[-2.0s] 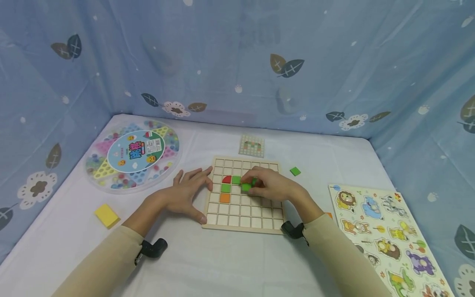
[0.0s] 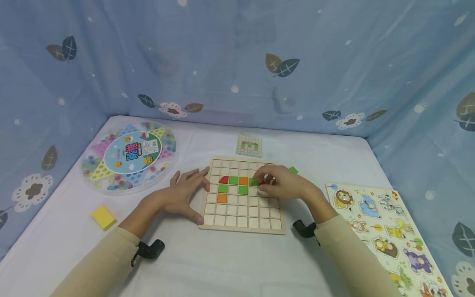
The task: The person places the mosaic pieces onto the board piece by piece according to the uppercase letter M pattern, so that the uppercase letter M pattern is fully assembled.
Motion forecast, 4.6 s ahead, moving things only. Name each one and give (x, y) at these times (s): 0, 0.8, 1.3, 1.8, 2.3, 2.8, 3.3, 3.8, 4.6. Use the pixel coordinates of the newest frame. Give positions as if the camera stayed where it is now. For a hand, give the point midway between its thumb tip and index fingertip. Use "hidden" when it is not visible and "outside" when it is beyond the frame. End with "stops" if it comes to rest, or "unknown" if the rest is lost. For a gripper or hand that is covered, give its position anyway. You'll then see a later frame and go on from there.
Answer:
green square mosaic tile: (293, 171) (293, 171) (293, 172) (293, 175) (294, 178) (288, 180) (280, 181) (271, 183) (264, 189)
right hand: (259, 185) (284, 177) (291, 175) (295, 178) (295, 179) (290, 180) (282, 183) (273, 184) (263, 189)

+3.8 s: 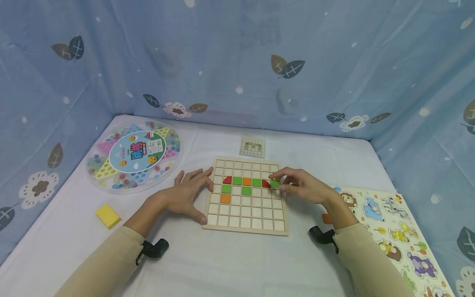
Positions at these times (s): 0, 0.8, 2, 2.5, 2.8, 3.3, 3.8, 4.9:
green square mosaic tile: (275, 184) (268, 190) stops
orange square mosaic tile: (327, 219) (327, 219) (327, 219) (327, 219) (327, 219) (327, 219) (328, 218) (314, 207)
right hand: (277, 185) (266, 190) (272, 194) (285, 198) (297, 202) (311, 208) (321, 217) (313, 207)

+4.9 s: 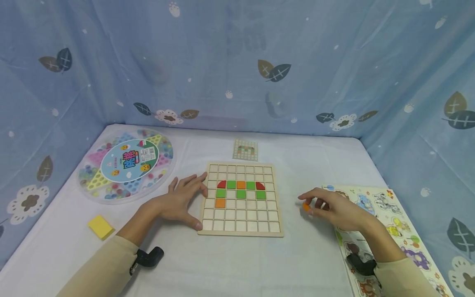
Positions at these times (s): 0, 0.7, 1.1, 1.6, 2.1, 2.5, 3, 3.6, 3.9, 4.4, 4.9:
orange square mosaic tile: (307, 207) (292, 198) (282, 197) (270, 197) (263, 201) (262, 202) stops
right hand: (307, 207) (294, 198) (284, 199) (270, 199) (262, 202) (259, 204) (259, 205) (260, 195) stops

